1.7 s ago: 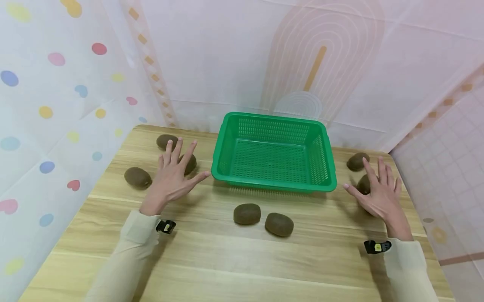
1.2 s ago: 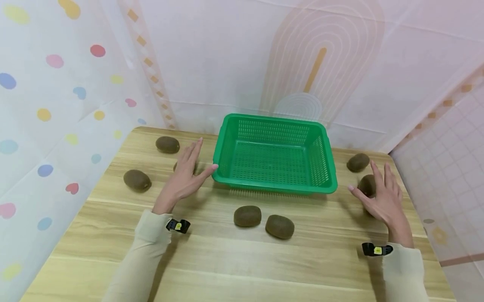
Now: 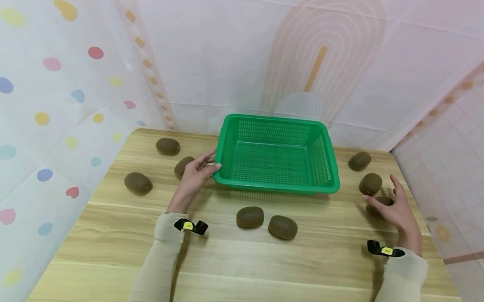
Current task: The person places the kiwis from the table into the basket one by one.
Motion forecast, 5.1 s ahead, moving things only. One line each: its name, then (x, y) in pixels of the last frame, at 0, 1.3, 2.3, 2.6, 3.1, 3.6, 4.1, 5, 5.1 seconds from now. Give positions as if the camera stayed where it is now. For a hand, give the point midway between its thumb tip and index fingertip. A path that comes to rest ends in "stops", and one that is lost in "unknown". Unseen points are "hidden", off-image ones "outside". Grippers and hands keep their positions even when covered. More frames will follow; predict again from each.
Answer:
brown kiwi: (380, 205) (379, 204) (376, 196) (373, 192) (367, 183) (364, 177) (353, 171) (328, 162) (324, 162)
right hand: (366, 184) (362, 197) (359, 190) (357, 186) (351, 177) (350, 171) (337, 166) (312, 159) (308, 159)

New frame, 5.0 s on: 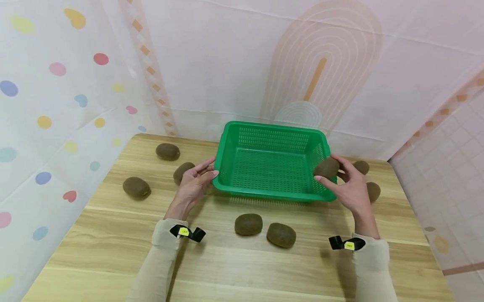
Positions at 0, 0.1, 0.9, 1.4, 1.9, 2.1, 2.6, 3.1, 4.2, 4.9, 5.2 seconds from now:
brown kiwi: (327, 169) (322, 169) (274, 187) stops
right hand: (311, 166) (307, 166) (306, 167) (321, 166) (336, 167) (341, 168) unknown

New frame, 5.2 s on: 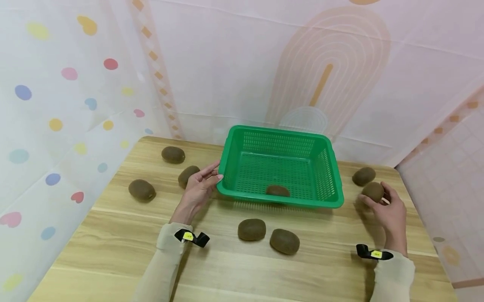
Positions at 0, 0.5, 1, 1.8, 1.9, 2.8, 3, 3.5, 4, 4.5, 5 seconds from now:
brown kiwi: (372, 193) (371, 187) (363, 180) (340, 175) (338, 175) (285, 161) stops
right hand: (358, 187) (357, 182) (349, 175) (326, 170) (323, 170) (311, 173) (314, 172) (321, 169) (329, 166) (339, 164) (344, 163)

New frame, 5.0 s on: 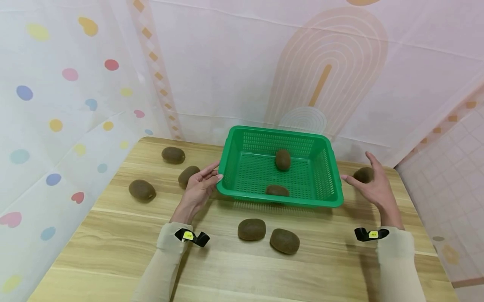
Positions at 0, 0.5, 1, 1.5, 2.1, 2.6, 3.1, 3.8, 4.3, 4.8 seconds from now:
brown kiwi: (364, 175) (364, 175) (364, 175) (363, 176) (363, 176) (363, 176) (363, 175) (356, 174) (355, 170) (353, 168)
right hand: (343, 163) (347, 162) (351, 163) (356, 166) (352, 172) (352, 172) (351, 171) (344, 169) (343, 164) (342, 163)

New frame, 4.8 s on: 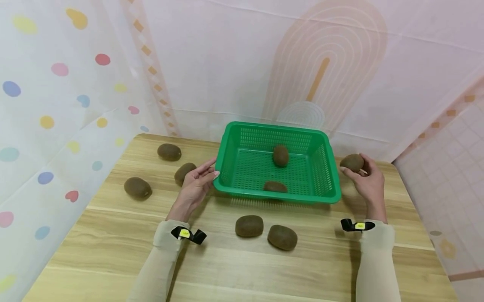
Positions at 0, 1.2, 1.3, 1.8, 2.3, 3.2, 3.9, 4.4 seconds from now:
brown kiwi: (352, 164) (349, 161) (347, 160) (339, 159) (327, 162) (298, 162) stops
right hand: (340, 159) (337, 156) (336, 155) (325, 154) (315, 157) (308, 160) (303, 160) (292, 174)

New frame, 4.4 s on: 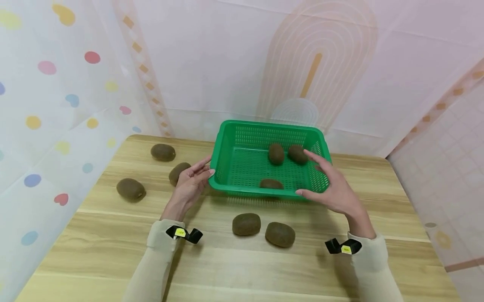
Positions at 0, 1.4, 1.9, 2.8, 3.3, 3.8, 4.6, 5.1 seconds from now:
brown kiwi: (280, 234) (280, 234) (281, 233) (280, 232) (283, 226) (285, 218) (293, 192) (301, 175)
right hand: (289, 171) (269, 222) (265, 232) (264, 231) (267, 224) (269, 216) (279, 192) (287, 174)

